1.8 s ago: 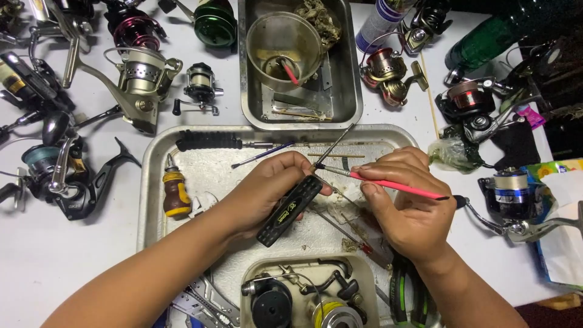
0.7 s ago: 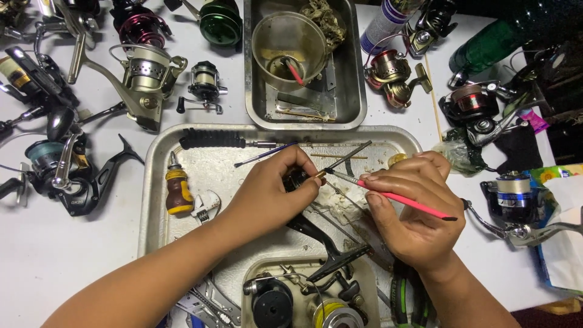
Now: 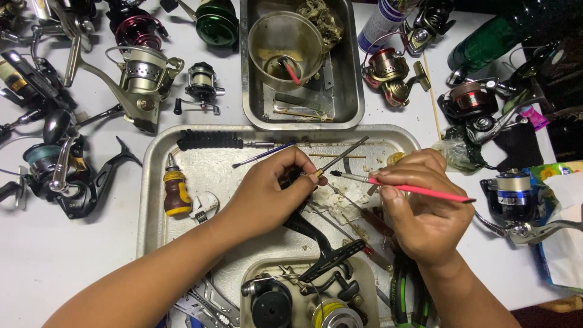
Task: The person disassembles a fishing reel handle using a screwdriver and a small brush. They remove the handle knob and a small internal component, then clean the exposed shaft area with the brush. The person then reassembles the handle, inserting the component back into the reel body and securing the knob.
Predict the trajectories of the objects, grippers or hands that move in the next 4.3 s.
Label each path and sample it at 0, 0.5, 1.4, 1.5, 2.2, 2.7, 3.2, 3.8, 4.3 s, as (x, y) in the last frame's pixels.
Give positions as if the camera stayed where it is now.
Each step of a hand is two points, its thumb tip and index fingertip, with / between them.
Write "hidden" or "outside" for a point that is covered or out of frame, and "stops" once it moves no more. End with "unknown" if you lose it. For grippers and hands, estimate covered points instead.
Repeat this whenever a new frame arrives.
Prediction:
small pink-handled brush: (405, 188) (399, 190) (402, 166) (397, 168) (403, 190) (406, 190) (409, 187) (406, 179) (406, 177)
right hand: (383, 185)/(380, 178) (373, 187)/(371, 182) (397, 171)/(394, 162) (388, 173)/(384, 164) (388, 189)/(386, 180) (391, 188)/(388, 183) (391, 186)/(390, 179) (389, 179)/(385, 169) (394, 180)/(392, 171)

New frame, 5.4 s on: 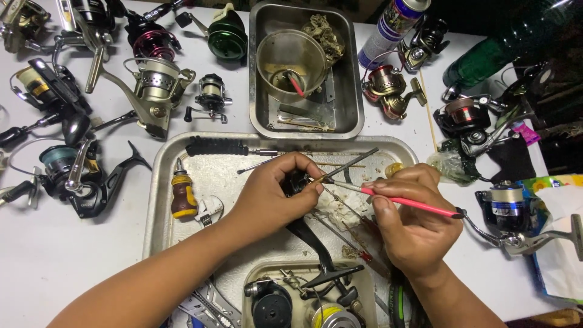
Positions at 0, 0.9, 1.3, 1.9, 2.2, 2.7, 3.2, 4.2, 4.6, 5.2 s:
small pink-handled brush: (394, 199) (377, 204) (376, 201) (408, 191) (491, 197) (433, 233) (398, 213) (398, 213) hidden hidden
black fishing reel body with shaft: (297, 200) (299, 199) (299, 199) (295, 202) (297, 201) (295, 197) (291, 185) (296, 190) (306, 188) (308, 188)
left hand: (317, 188)/(317, 180) (316, 194)/(313, 177) (317, 193)/(313, 177) (316, 186)/(309, 172) (308, 167)/(300, 159) (306, 164)/(301, 154) (297, 163)/(299, 152) (298, 154)/(312, 153) (302, 157)/(313, 148) (305, 161)/(312, 149)
right hand: (377, 194)/(377, 189) (381, 193)/(381, 190) (383, 190)/(382, 188) (383, 184)/(387, 180) (450, 187)/(456, 183) (406, 204)/(402, 205) (420, 210)/(413, 195) (333, 222)/(326, 209) (361, 209)/(350, 203) (363, 214)/(353, 210)

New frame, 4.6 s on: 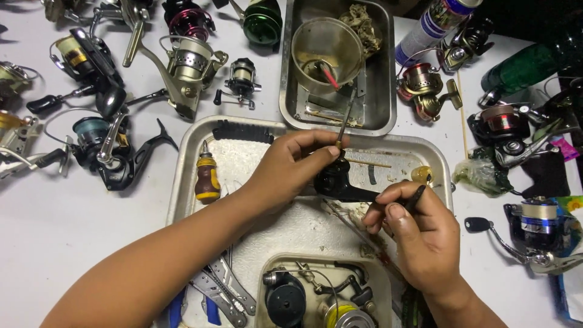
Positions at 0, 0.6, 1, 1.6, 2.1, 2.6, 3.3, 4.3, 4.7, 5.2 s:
black fishing reel body with shaft: (337, 182) (339, 183) (340, 181) (343, 177) (344, 174) (344, 180) (339, 187) (339, 190) stops
left hand: (337, 150)/(347, 142) (340, 154)/(347, 142) (344, 160)/(338, 154) (341, 161)/(350, 145) (342, 163)/(343, 150) (337, 156)/(349, 132) (337, 154)/(345, 145) (339, 158)/(346, 149) (338, 159)/(347, 152) (340, 162)/(334, 158)
right hand: (394, 209)/(382, 202) (396, 215)/(384, 209) (395, 218)/(385, 211) (404, 216)/(390, 210) (409, 210)/(396, 205) (412, 204)/(400, 201) (411, 194)/(397, 195) (414, 193)/(399, 193) (420, 188)/(402, 190) (418, 186)/(403, 188)

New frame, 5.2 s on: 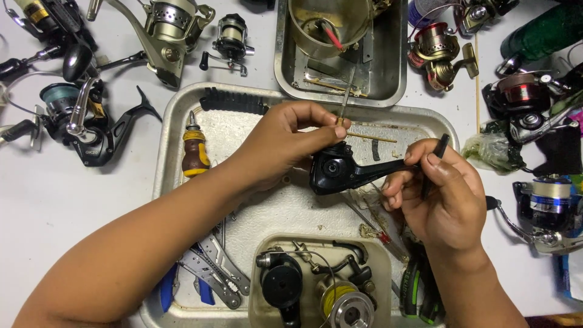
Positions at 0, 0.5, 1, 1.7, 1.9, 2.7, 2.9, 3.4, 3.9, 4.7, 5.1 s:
left hand: (342, 135)/(334, 130) (337, 127)/(347, 128) (344, 136)/(337, 131) (339, 132)/(348, 131) (343, 139)/(331, 135) (344, 136)/(353, 119) (345, 145)/(327, 132) (343, 138)/(352, 125) (348, 151)/(328, 138) (345, 145)/(336, 134) (343, 149)/(334, 129)
right hand: (428, 161)/(410, 164) (427, 160)/(409, 164) (425, 162)/(409, 167) (425, 165)/(407, 168) (424, 166)/(405, 171) (420, 175)/(408, 175) (418, 178)/(406, 177) (420, 176)/(409, 175) (418, 180)/(406, 181) (421, 176)/(409, 176) (416, 181)/(404, 178)

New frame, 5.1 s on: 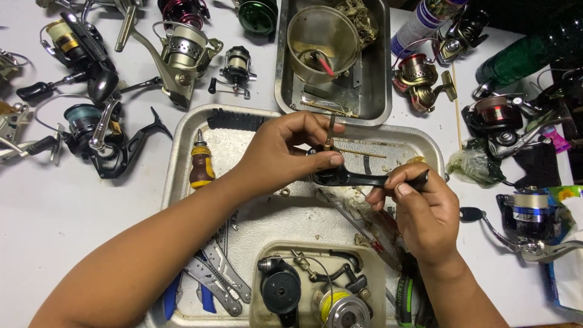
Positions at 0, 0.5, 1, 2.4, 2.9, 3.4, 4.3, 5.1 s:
black fishing reel body with shaft: (335, 172) (336, 171) (337, 170) (453, 148) (447, 152) (439, 153) (399, 153) (284, 128)
left hand: (336, 159)/(327, 143) (335, 152)/(333, 146) (339, 152)/(339, 132) (329, 187)/(325, 193) (332, 196)/(330, 199) (333, 190)/(332, 197) (230, 119)/(223, 87) (279, 139)/(280, 89)
right hand: (401, 188)/(391, 186) (404, 186)/(394, 184) (404, 185)/(393, 183) (536, 189)/(521, 184) (534, 186)/(516, 178) (529, 183)/(513, 176) (500, 167)/(483, 163) (297, 163)/(301, 144)

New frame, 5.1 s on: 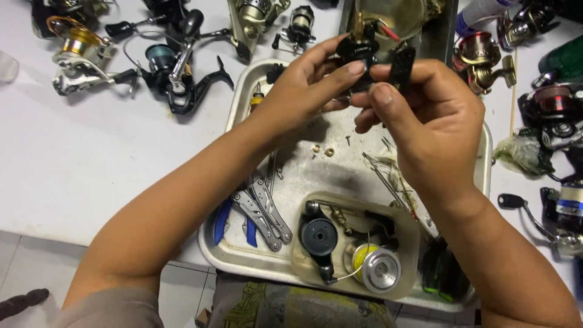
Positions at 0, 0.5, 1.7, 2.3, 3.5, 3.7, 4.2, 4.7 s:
black fishing reel body with shaft: (363, 64) (366, 59) (332, 77) (326, 68) (343, 94) (343, 92) (348, 93) (348, 93)
left hand: (360, 71)/(354, 35) (374, 61)/(377, 36) (337, 91)/(339, 45) (333, 79)/(330, 34) (350, 105)/(352, 59) (347, 105)/(350, 62) (354, 105)/(357, 62) (351, 103)/(357, 59)
right hand: (378, 89)/(381, 76) (395, 131)/(424, 63) (479, 124)/(502, 100) (396, 147)/(393, 140) (434, 113)/(421, 84) (439, 109)/(429, 81) (437, 112)/(422, 93) (431, 114)/(413, 100)

